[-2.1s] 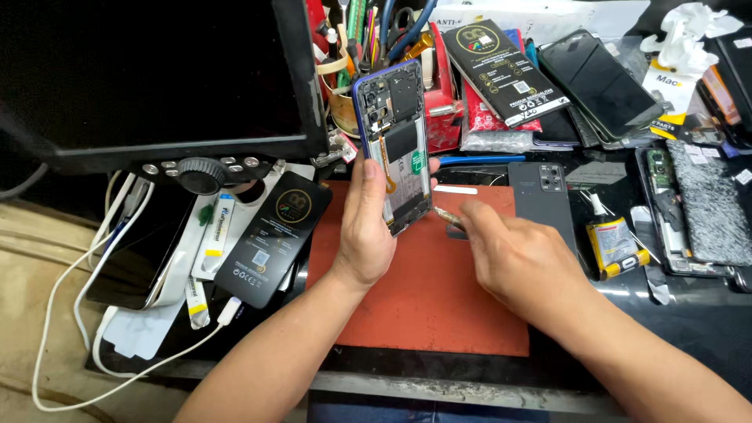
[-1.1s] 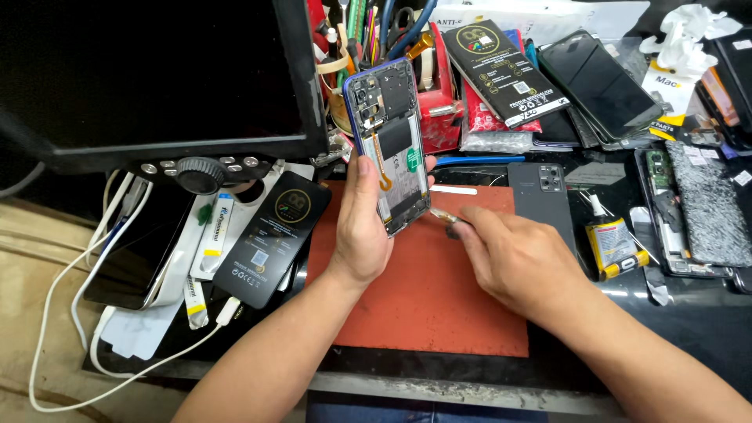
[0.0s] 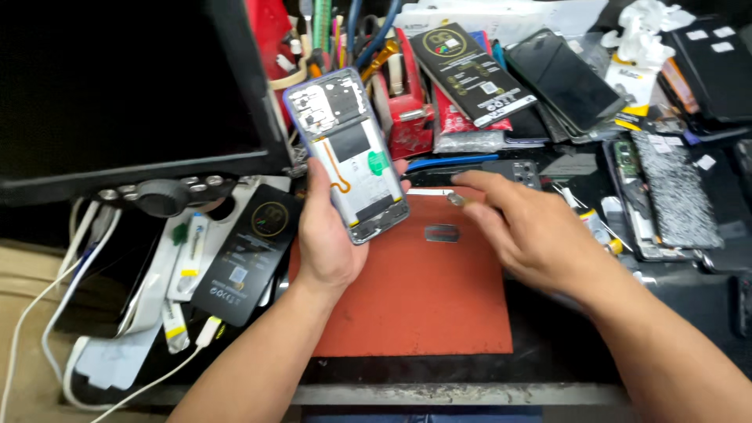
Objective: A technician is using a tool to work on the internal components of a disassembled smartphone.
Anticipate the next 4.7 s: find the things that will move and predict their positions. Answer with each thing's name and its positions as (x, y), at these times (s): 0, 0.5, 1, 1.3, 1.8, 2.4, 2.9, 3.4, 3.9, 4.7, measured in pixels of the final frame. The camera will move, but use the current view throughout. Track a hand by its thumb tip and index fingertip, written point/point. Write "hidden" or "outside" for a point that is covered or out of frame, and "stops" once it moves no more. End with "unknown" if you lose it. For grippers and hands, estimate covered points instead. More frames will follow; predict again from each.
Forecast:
blue smartphone with exposed internals: (347, 155) (350, 151) (351, 151) (355, 154) (384, 165) stops
precision blade tool with dark handle: (461, 201) hidden hidden hidden (413, 242) (408, 251) (410, 254) (421, 256) (411, 257) (414, 253)
left hand: (315, 160)/(356, 133) (317, 157)/(371, 130) (315, 157)/(372, 132) (319, 161)/(370, 133) (358, 176)/(388, 149) (363, 180)/(386, 144) (370, 181)/(386, 136) (368, 180)/(378, 136) (373, 181)/(383, 134) (367, 179)/(376, 136)
right hand: (472, 208)/(466, 180) (530, 211)/(540, 214) (511, 211)/(537, 209) (533, 191)/(508, 147) (426, 257)/(413, 246) (425, 264)/(412, 254) (418, 270)/(413, 252) (418, 269)/(420, 246) (415, 266)/(414, 252) (416, 268)/(419, 234)

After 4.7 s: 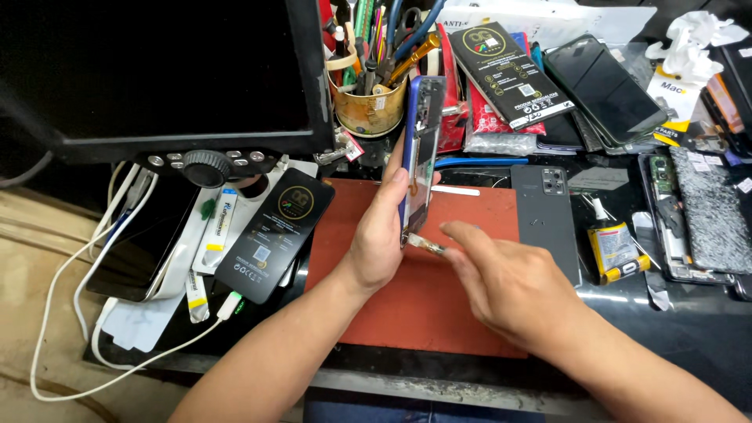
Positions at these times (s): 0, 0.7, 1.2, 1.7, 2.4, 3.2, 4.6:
precision blade tool with dark handle: (441, 250) (445, 254) (423, 244) (426, 247) (444, 259) (436, 256) (445, 258)
left hand: (400, 172)/(412, 130) (392, 167)/(420, 141) (385, 163)/(438, 153) (382, 162)/(439, 154) (384, 165)/(418, 141) (400, 169)/(411, 119) (388, 164)/(411, 132)
right hand: (441, 266)/(448, 232) (443, 266)/(439, 241) (442, 260)/(431, 244) (437, 260)/(432, 240) (442, 265)/(437, 249) (442, 264)/(437, 242) (441, 268)/(442, 250)

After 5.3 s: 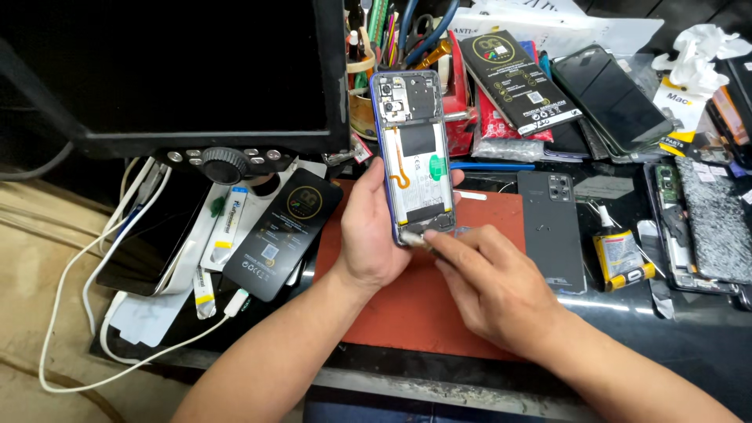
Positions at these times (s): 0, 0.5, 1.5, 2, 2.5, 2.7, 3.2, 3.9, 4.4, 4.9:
blue smartphone with exposed internals: (412, 157) (411, 155) (411, 155) (411, 155) (417, 155) (411, 154) (402, 155) (417, 158) (427, 159) (460, 185)
precision blade tool with dark handle: (428, 244) (422, 249) hidden hidden (478, 236) (453, 268) (437, 269) (557, 359) (557, 266) (558, 183)
left hand: (379, 160)/(433, 144) (379, 158)/(431, 142) (378, 158)/(428, 138) (378, 158)/(427, 139) (385, 160)/(433, 141) (382, 162)/(432, 143) (386, 167)/(397, 125) (381, 161)/(441, 141) (386, 160)/(451, 146) (429, 176)/(477, 165)
right hand: (442, 266)/(428, 235) (443, 267)/(429, 235) (552, 243)/(575, 242) (570, 237)/(592, 238) (473, 240)/(480, 230) (422, 255)/(429, 237) (430, 254)/(430, 255) (518, 337)/(539, 350) (622, 330)/(592, 329) (556, 189)/(565, 173)

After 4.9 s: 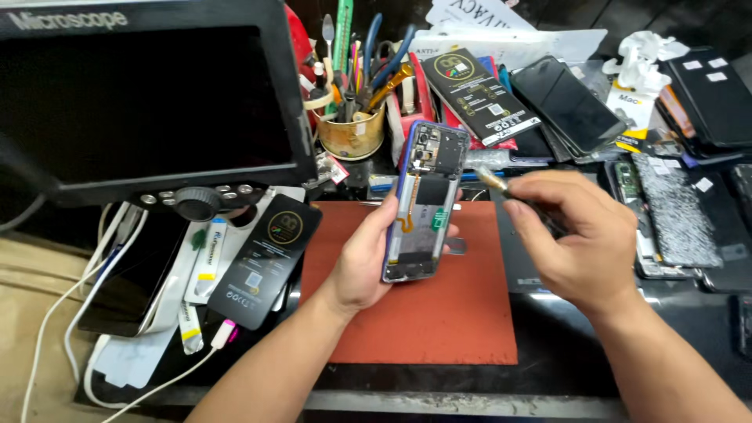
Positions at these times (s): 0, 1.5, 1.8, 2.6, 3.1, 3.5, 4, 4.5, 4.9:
precision blade tool with dark handle: (512, 194) (496, 204) (483, 198) (500, 192) (502, 194) (488, 199) (499, 205) (496, 203) (491, 199)
left hand: (394, 196)/(439, 181) (421, 208)/(443, 180) (418, 207)/(442, 181) (401, 196)/(449, 195) (396, 192)/(446, 189) (421, 208)/(449, 182) (419, 207)/(449, 185) (410, 203)/(443, 185) (408, 200)/(436, 180)
right hand: (512, 199)/(517, 185) (483, 213)/(493, 179) (492, 206)/(491, 179) (508, 196)/(501, 189) (514, 194)/(508, 191) (499, 208)/(494, 199) (489, 215)/(501, 181) (492, 212)/(496, 181) (497, 202)/(493, 192)

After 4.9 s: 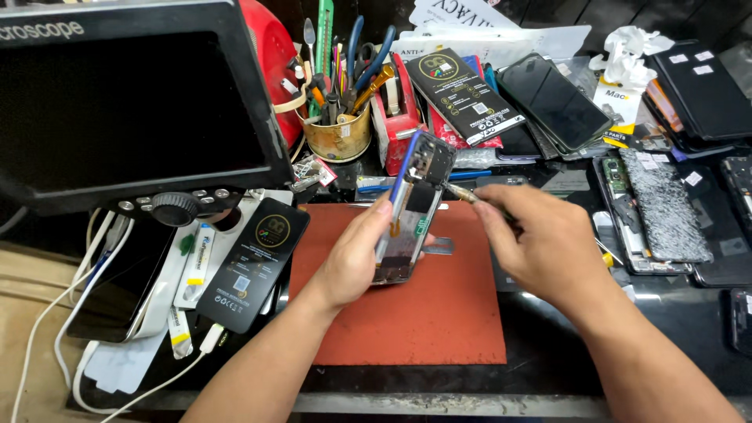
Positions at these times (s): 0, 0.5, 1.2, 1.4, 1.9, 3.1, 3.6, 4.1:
precision blade tool with dark handle: (477, 201) (493, 188) (492, 203) (486, 199) (479, 195) (502, 192) (500, 191) (494, 194)
left hand: (391, 204)/(422, 184) (378, 199)/(430, 194) (399, 216)/(430, 188) (403, 212)/(434, 185) (392, 212)/(424, 188) (376, 192)/(431, 197) (373, 191)/(429, 194) (378, 204)/(421, 189)
right hand: (483, 204)/(480, 194) (496, 188)/(495, 183) (488, 208)/(487, 186) (493, 201)/(492, 178) (490, 204)/(487, 181) (490, 195)/(484, 183) (495, 191)/(493, 180) (496, 192)/(492, 183)

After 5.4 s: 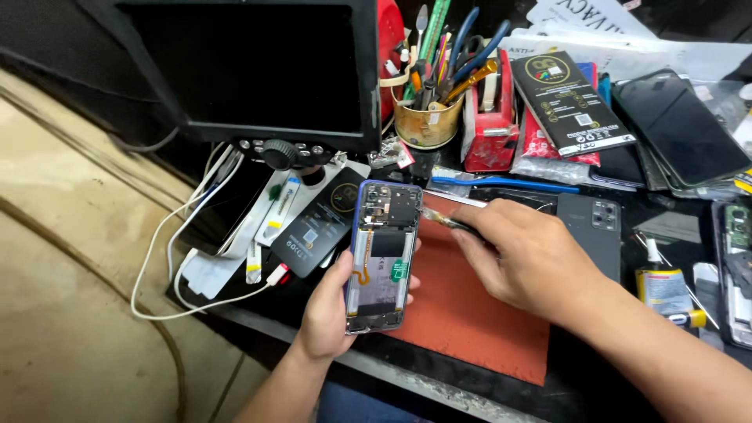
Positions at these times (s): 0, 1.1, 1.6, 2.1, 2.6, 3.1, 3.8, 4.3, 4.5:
blue smartphone with exposed internals: (383, 257) (375, 269) (368, 264) (371, 263) (372, 265) (373, 272) (376, 273) (384, 271) (390, 269)
precision blade tool with dark handle: (458, 226) (459, 221) (571, 229) (537, 228) (496, 226) (445, 224) (443, 229) (444, 225) (442, 217)
left hand: (350, 253)/(400, 237) (338, 268)/(390, 247) (333, 265)/(387, 242) (338, 261)/(391, 240) (335, 264)/(387, 237) (332, 264)/(398, 244) (337, 268)/(403, 247) (346, 268)/(411, 249) (356, 264)/(415, 250)
right hand: (460, 236)/(452, 217) (468, 232)/(457, 209) (587, 244)/(573, 220) (613, 274)/(624, 277) (576, 265)/(521, 215) (464, 238)/(448, 225) (452, 235)/(447, 227) (450, 243)/(444, 213) (460, 230)/(441, 209)

